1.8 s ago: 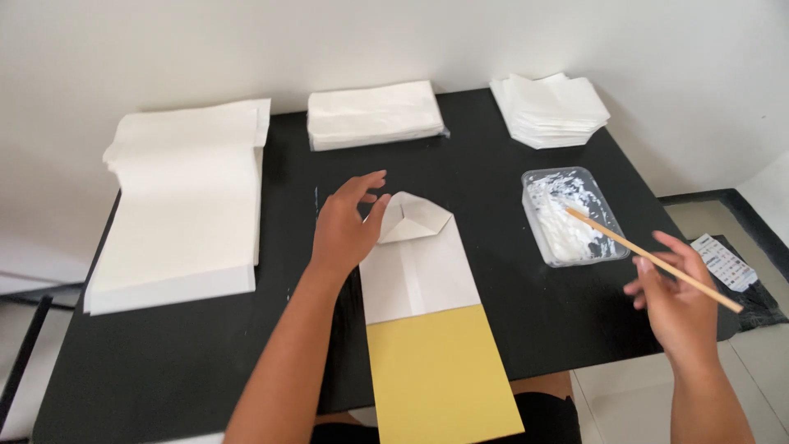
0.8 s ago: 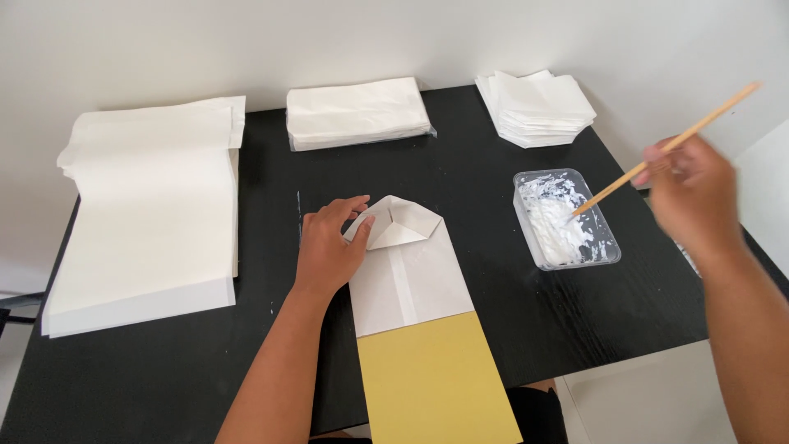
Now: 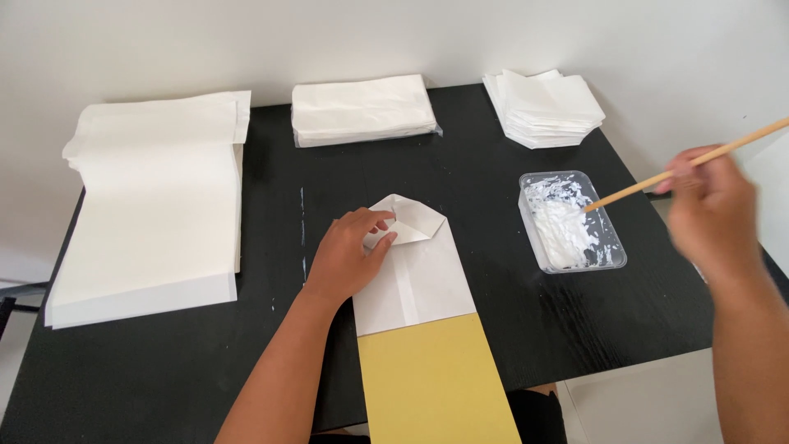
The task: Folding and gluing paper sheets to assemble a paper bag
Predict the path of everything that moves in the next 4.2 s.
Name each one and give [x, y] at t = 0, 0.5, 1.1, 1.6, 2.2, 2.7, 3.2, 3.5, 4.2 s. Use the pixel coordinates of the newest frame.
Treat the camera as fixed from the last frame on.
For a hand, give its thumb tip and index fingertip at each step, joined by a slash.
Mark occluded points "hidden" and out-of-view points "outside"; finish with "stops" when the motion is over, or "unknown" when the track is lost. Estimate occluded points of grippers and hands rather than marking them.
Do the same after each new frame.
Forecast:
wooden glue stick: [689, 164] [710, 173] [707, 185] [541, 163] [499, 169] [492, 172] [469, 175] stops
left hand: [389, 237]/[394, 219] [400, 250]/[408, 235] [408, 263]/[407, 235] [406, 251]/[373, 229] [380, 241]/[368, 215] [380, 244]/[380, 198] stops
right hand: [685, 162]/[673, 170] [703, 168]/[692, 176] [753, 164]/[732, 179] [555, 149]/[547, 160] [507, 156]/[501, 166] [496, 163]/[490, 173] [468, 170]/[463, 177] [467, 171]/[463, 178] [464, 176]/[461, 180]

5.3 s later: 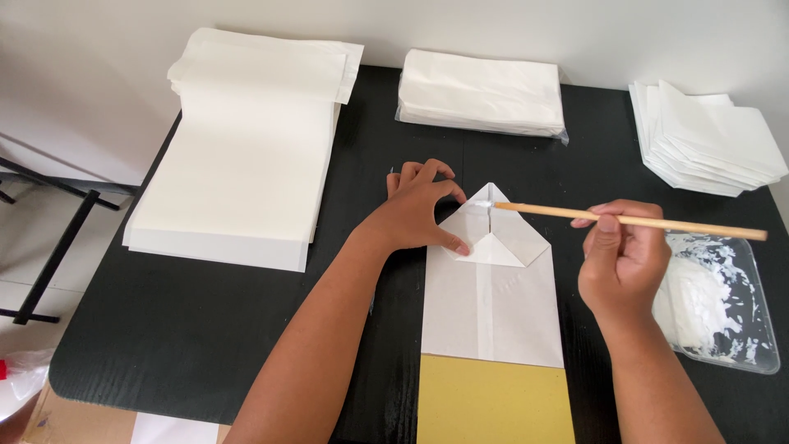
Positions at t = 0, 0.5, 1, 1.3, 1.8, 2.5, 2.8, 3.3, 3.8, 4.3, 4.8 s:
wooden glue stick: [619, 220] [630, 217] [626, 206] [631, 207] [642, 205] [647, 215] [655, 214] [652, 219] [650, 221] [650, 200] [638, 200]
left hand: [466, 258]/[462, 214] [466, 258]/[459, 219] [466, 257]/[461, 218] [467, 258]/[461, 219] [467, 258]/[460, 220] [467, 258]/[461, 219] [467, 258]/[461, 219] [467, 257]/[462, 218] [467, 258]/[462, 218] [472, 236]/[475, 182] [484, 210]/[485, 173]
right hand: [607, 214]/[600, 213] [619, 210]/[614, 212] [627, 196]/[620, 203] [629, 196]/[622, 203] [641, 197]/[635, 201] [637, 210]/[639, 209] [648, 209]/[652, 208] [643, 215]/[651, 213] [643, 215]/[650, 214] [669, 195]/[668, 201] [655, 194]/[648, 202]

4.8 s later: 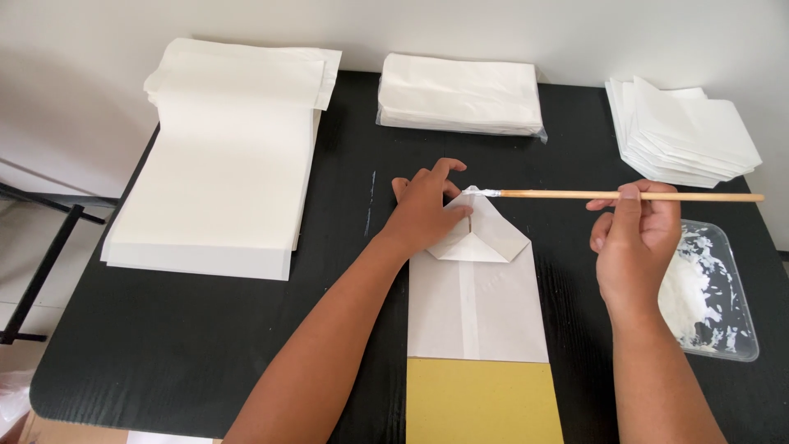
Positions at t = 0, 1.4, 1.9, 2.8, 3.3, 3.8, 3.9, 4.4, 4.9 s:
wooden glue stick: [614, 195] [631, 197] [633, 199] [635, 205] [644, 206] [644, 204] [648, 206] [647, 213] [649, 217]
right hand: [630, 189]/[624, 196] [640, 190]/[637, 197] [638, 189]/[635, 196] [635, 195]/[634, 200] [661, 197]/[658, 205] [650, 197]/[649, 198] [660, 200]/[660, 201] [645, 210]/[651, 206] [633, 211]/[637, 206]

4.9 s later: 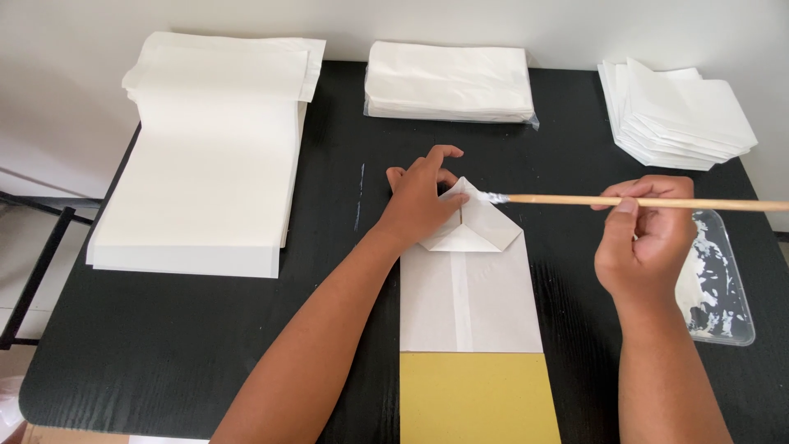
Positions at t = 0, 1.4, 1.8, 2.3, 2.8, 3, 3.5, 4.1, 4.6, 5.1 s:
wooden glue stick: [641, 202] [645, 181] [636, 178] [665, 186] outside outside [770, 353] [760, 331] stops
left hand: [463, 197]/[462, 159] [464, 200]/[471, 162] [464, 200]/[471, 162] [470, 206]/[475, 164] [467, 264]/[480, 190] [466, 264]/[479, 201] [469, 267]/[473, 217] [462, 265]/[465, 238] [456, 254]/[461, 232] [454, 254]/[455, 237]
right hand: [625, 196]/[630, 191] [659, 173]/[651, 177] [645, 171]/[636, 178] [715, 176]/[706, 185] outside outside [745, 380]/outside [641, 377]/[616, 313] [480, 274]/[473, 238] [476, 274]/[473, 239]

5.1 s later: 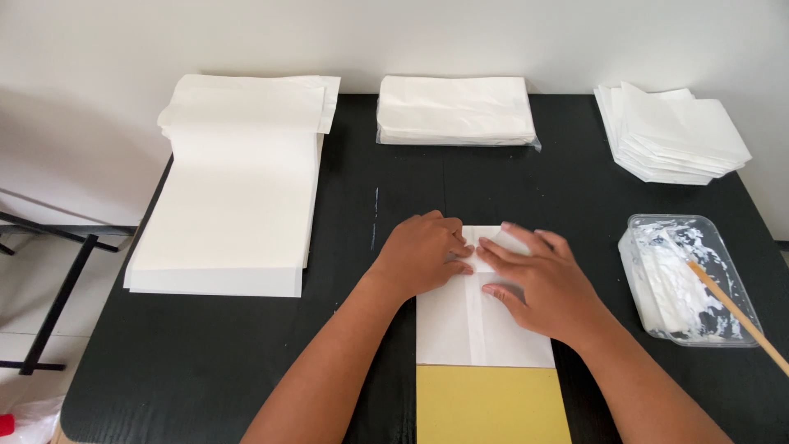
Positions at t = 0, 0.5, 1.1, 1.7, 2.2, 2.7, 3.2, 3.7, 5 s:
white paper bag: [482, 294] [480, 293] [477, 294] [480, 295] [480, 294] [480, 294] [479, 300] [479, 299] [474, 316]
yellow cardboard template: [487, 384] [487, 384] [487, 384] [487, 384] [487, 384] [487, 384] [487, 384] [487, 384] [457, 405]
left hand: [464, 269]/[465, 253] [465, 268]/[464, 253] [448, 263]/[446, 241] [478, 273]/[480, 249] [476, 272]/[480, 255] [469, 275]/[474, 265] [475, 279]/[483, 255] [477, 274]/[486, 248] [481, 255]/[480, 231]
right hand: [486, 288]/[481, 255] [498, 268]/[495, 244] [501, 268]/[495, 251] [505, 267]/[493, 248] [502, 265]/[487, 250] [493, 272]/[483, 253] [497, 281]/[491, 255] [492, 271]/[489, 259] [492, 268]/[510, 241]

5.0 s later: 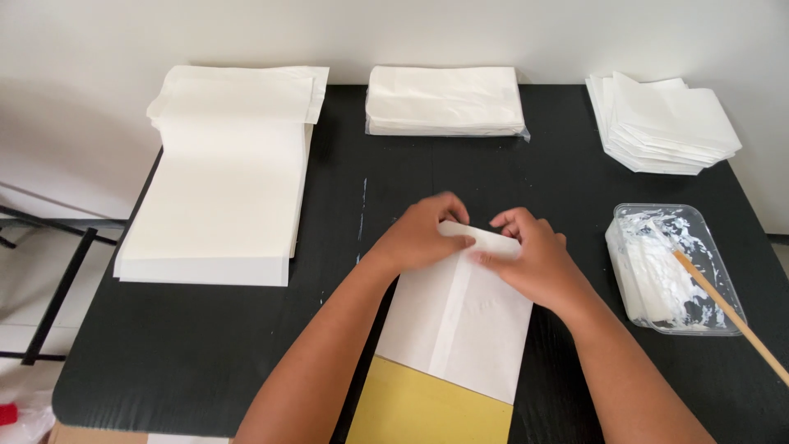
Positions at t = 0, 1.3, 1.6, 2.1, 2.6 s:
white paper bag: [459, 306] [446, 318] [417, 342] [417, 308] [489, 260]
yellow cardboard template: [440, 393] outside [276, 443] [275, 387] [296, 371]
left hand: [466, 245]/[466, 221] [308, 400]/[321, 394] [234, 396]/[251, 365] [229, 323]/[254, 304] [244, 310]/[258, 319]
right hand: [477, 258]/[497, 232] [547, 249]/[548, 256] [540, 317]/[539, 316] [537, 294]/[540, 283] [602, 251]/[600, 251]

